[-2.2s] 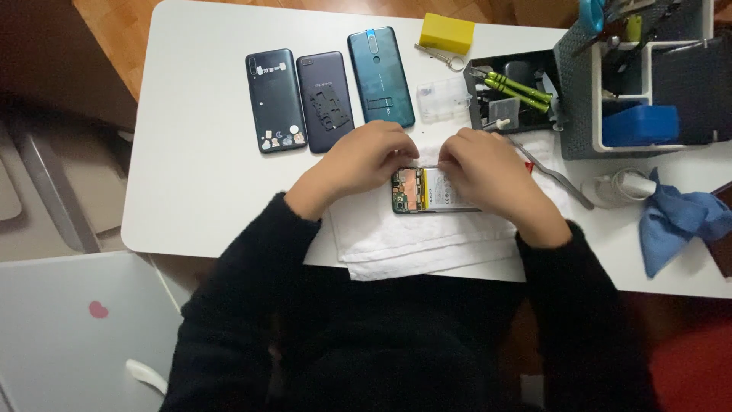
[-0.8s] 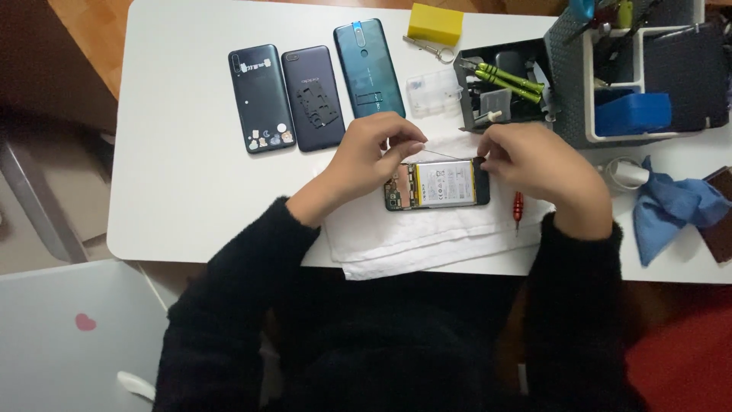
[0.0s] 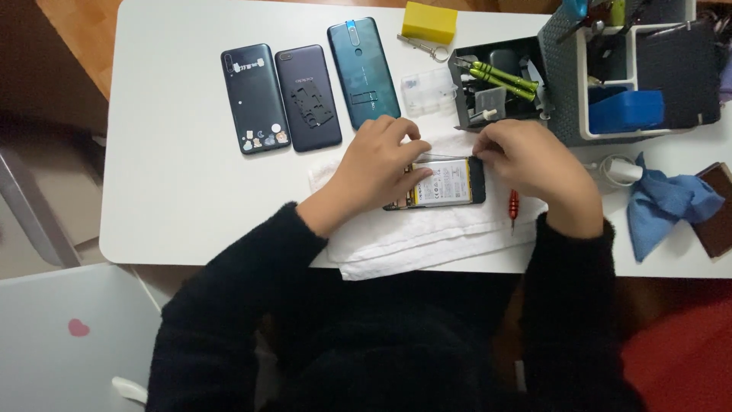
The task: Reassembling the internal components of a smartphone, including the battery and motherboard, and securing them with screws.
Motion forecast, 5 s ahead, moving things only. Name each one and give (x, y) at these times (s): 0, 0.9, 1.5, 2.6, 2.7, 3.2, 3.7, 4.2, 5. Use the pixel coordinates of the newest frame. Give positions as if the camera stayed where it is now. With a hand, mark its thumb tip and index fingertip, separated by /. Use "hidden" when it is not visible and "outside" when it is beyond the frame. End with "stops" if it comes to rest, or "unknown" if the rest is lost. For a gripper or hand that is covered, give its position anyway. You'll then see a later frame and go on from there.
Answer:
opened smartphone with exposed battery: (435, 183) (435, 183) (427, 179) (415, 179) stops
black plastic speaker module: (477, 181) (477, 181) (477, 181) (477, 181) (477, 181) (449, 170) (475, 149) (493, 144) (511, 150)
left hand: (425, 169)/(426, 147) (441, 210)/(441, 159) (431, 205)/(437, 156) (418, 204)/(422, 154) (419, 203)/(422, 153) (418, 203)/(422, 153) (420, 158)/(418, 155) (425, 149)/(420, 148) (330, 79)/(341, 77)
right hand: (485, 155)/(478, 150) (476, 204)/(480, 168) (480, 204)/(471, 187) (459, 193)/(458, 182) (461, 190)/(462, 178) (464, 189)/(462, 178) (509, 142)/(501, 153) (523, 123)/(510, 138) (535, 122)/(519, 133)

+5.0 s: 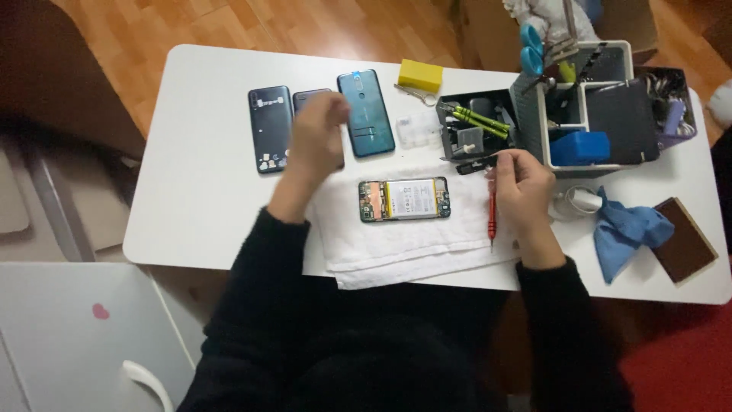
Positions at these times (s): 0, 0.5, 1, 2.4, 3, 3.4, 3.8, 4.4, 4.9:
black plastic speaker module: (477, 165) (483, 161) (485, 162) (405, 142) (371, 135) (373, 138) (369, 144) (340, 117) (315, 129)
left hand: (338, 110)/(348, 109) (305, 107)/(304, 116) (326, 94)/(324, 97) (395, 153)/(401, 140) (373, 133)/(371, 126) (373, 142)/(373, 138) (369, 156)/(367, 140) (323, 121)/(326, 121) (307, 133)/(313, 126)
right hand: (506, 152)/(494, 161) (513, 146)/(502, 156) (517, 149)/(503, 158) (419, 133)/(410, 138) (473, 111)/(459, 112) (476, 111)/(461, 114) (493, 106)/(475, 110) (476, 112)/(461, 117) (468, 115)/(454, 119)

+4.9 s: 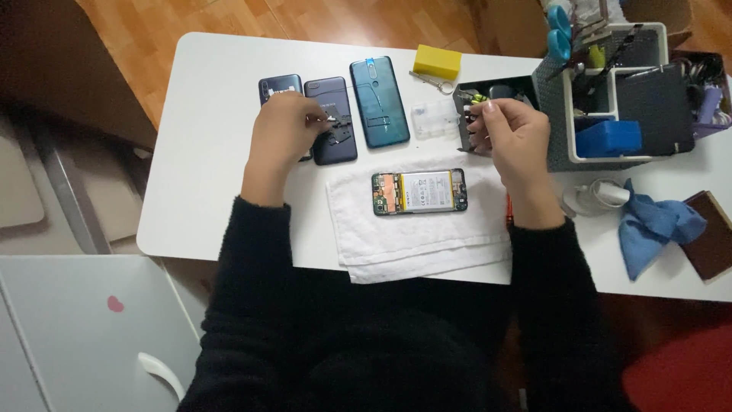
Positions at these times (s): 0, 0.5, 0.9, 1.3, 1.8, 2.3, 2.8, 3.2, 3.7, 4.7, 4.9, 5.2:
opened smartphone with exposed battery: (420, 191) (420, 191) (425, 188) (427, 185) (427, 184) (428, 184) (429, 186) (430, 187) (432, 188) (410, 181) stops
left hand: (317, 125)/(324, 117) (409, 189)/(404, 161) (425, 211)/(419, 169) (417, 224)/(409, 160) (403, 221)/(393, 171) (403, 222)/(393, 175) (403, 222)/(397, 172) (401, 223)/(401, 172) (401, 222)/(405, 164) (395, 130)/(395, 132) (390, 121)/(395, 133) (383, 116)/(392, 130)
right hand: (487, 104)/(472, 108) (507, 98)/(489, 103) (525, 93)/(508, 95) (531, 96)/(514, 95) (556, 93)/(539, 97) (547, 96)/(534, 100) (580, 92)/(564, 95) (565, 92)/(552, 96) (454, 133)/(444, 129) (416, 167)/(415, 142) (424, 158)/(418, 146) (424, 158)/(418, 148)

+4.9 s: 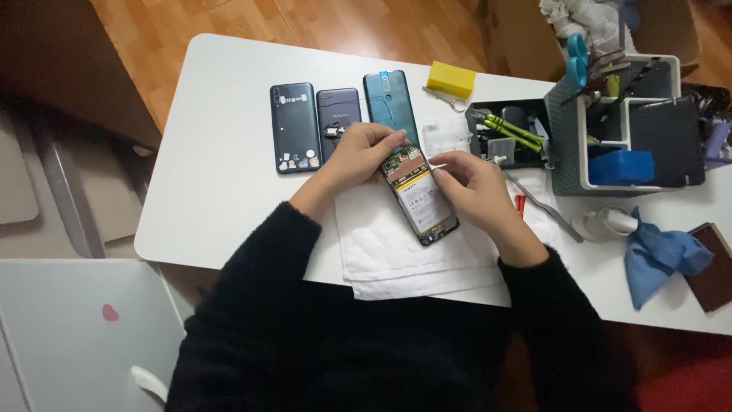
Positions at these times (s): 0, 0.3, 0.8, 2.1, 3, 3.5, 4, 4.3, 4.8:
opened smartphone with exposed battery: (419, 195) (419, 194) (415, 194) (436, 209) (451, 195) (445, 202) stops
left hand: (405, 135)/(408, 146) (397, 128)/(405, 143) (400, 132)/(407, 141) (420, 168)/(421, 160) (409, 183)/(408, 180) (416, 165)/(423, 161) (422, 169)/(422, 165) stops
right hand: (436, 173)/(430, 161) (436, 173)/(430, 162) (414, 176)/(406, 164) (438, 164)/(441, 148) (469, 153)/(463, 139) (457, 156)/(453, 144) stops

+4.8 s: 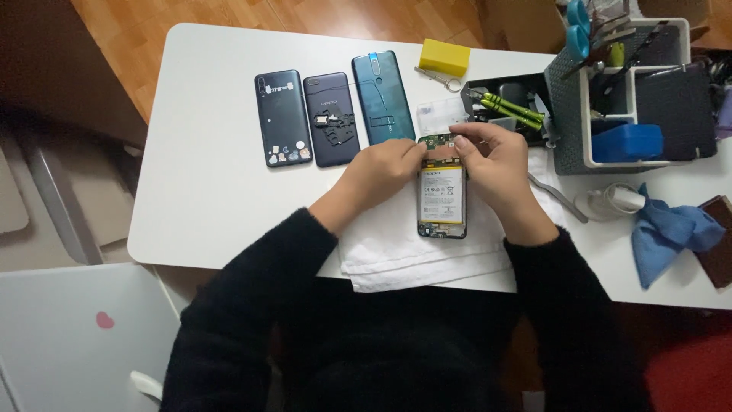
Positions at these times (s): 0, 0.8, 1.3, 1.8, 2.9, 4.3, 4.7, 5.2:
opened smartphone with exposed battery: (441, 187) (442, 193) (441, 194) (441, 194) (425, 180) (416, 168) stops
left hand: (419, 155)/(419, 150) (384, 175)/(388, 175) (391, 183)/(398, 172) (371, 133)/(376, 128) (416, 153)/(422, 128) (397, 128)/(404, 135) (396, 128)/(403, 132) (401, 134)/(409, 136)
right hand: (457, 139)/(452, 129) (454, 146)/(446, 134) (453, 147)/(446, 135) (453, 148)/(444, 137) (453, 136)/(446, 126) (437, 150)/(432, 142) (436, 145)/(432, 139) (442, 144)/(438, 143)

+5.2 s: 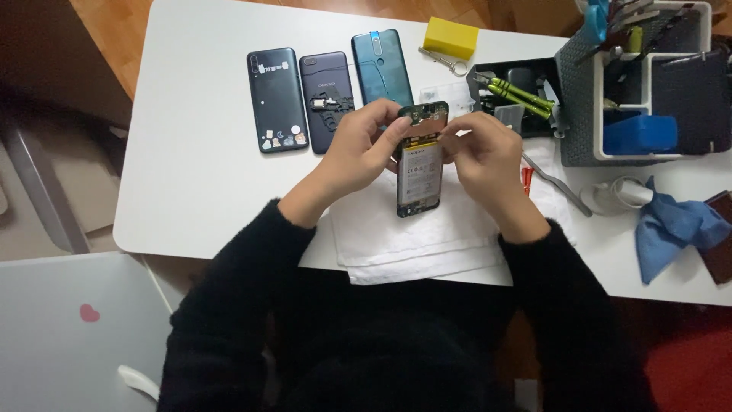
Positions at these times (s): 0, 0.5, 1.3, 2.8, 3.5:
opened smartphone with exposed battery: (421, 159) (421, 160) (396, 237) stops
left hand: (405, 122)/(413, 124) (404, 119)/(412, 123) (412, 179)/(426, 167) (380, 155)/(391, 146) (385, 148)/(391, 150)
right hand: (448, 133)/(443, 132) (446, 134)/(448, 137) (438, 141)/(442, 144) (463, 136)/(464, 136) (479, 163)/(470, 157)

